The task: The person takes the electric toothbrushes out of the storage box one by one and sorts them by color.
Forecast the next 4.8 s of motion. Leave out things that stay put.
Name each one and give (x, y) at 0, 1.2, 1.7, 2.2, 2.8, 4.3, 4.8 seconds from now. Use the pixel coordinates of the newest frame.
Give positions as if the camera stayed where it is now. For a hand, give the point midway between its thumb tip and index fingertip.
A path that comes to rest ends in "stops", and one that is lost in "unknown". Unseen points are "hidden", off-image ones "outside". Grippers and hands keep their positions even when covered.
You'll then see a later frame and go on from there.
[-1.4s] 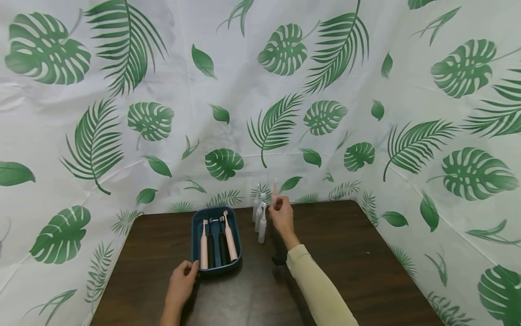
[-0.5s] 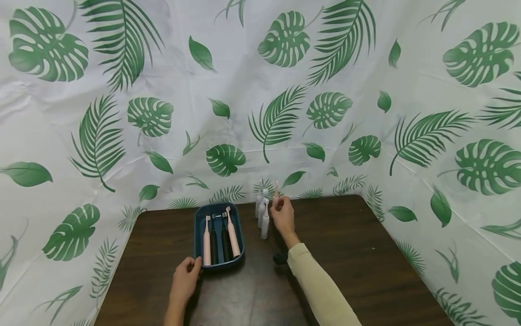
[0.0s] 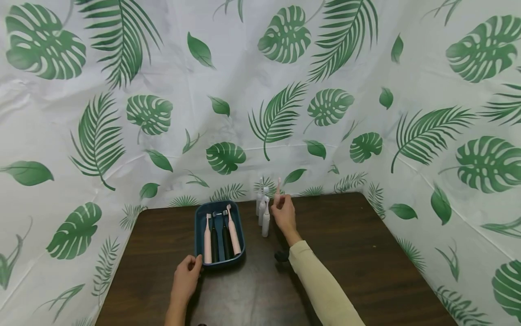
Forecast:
pink electric toothbrush: (233, 233) (233, 233) (233, 233) (231, 227) (231, 228) (217, 231) (217, 226)
right hand: (280, 202) (268, 247) (238, 239) (233, 236) (233, 241) (227, 244) (226, 242)

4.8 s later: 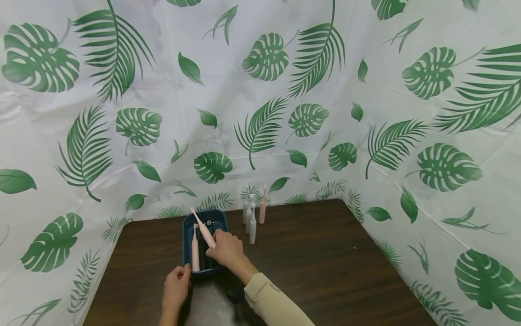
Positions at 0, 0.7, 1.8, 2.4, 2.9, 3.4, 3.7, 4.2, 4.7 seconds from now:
pink electric toothbrush: (205, 232) (221, 226) (269, 215) (269, 210) (268, 211) (267, 212) (267, 211) (266, 212) (266, 216)
right hand: (214, 247) (228, 238) (271, 226) (272, 218) (270, 218) (269, 219) (269, 220) (268, 220) (273, 227)

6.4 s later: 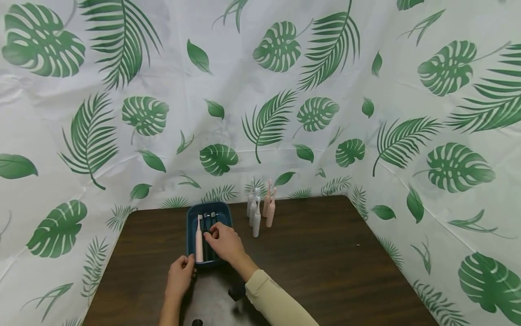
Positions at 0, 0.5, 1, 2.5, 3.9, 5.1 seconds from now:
pink electric toothbrush: (199, 241) (198, 238) (197, 238) (197, 233) (223, 223) (275, 217)
right hand: (210, 234) (200, 243) (200, 242) (200, 244) (226, 229) (278, 220)

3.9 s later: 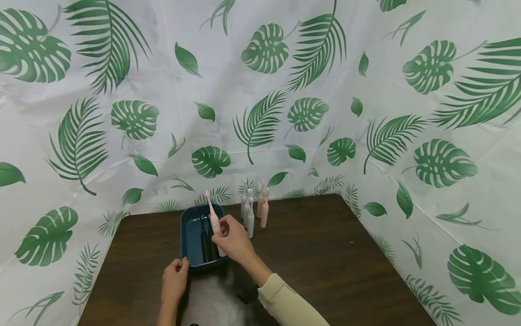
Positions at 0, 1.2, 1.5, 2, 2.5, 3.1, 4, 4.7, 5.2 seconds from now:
pink electric toothbrush: (216, 225) (268, 217) (267, 217) stops
right hand: (219, 230) (271, 220) (270, 220) (269, 221) (268, 220) (271, 228) (238, 239) (219, 239) (217, 242)

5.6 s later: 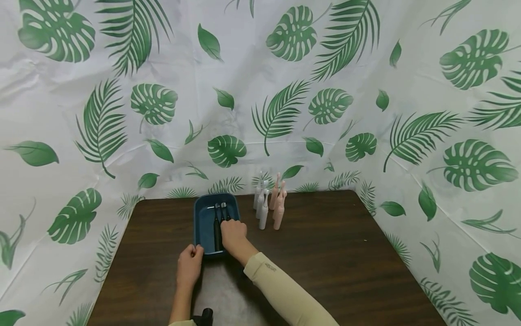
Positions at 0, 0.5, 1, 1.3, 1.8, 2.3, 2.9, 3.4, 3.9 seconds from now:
black electric toothbrush: (227, 225) (225, 224) (225, 223) (224, 221) (222, 218) (223, 215) (234, 211) (266, 225) (295, 217)
right hand: (228, 233) (227, 235) (226, 234) (227, 233) (228, 230) (230, 223) (237, 220) (267, 229) (294, 221)

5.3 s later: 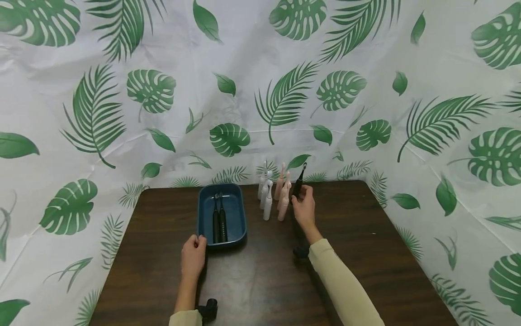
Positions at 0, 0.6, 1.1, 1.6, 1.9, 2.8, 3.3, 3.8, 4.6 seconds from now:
right hand: (299, 191) (299, 191) (299, 190) (299, 193) (305, 200) (268, 222) (226, 220) (223, 223) (220, 224)

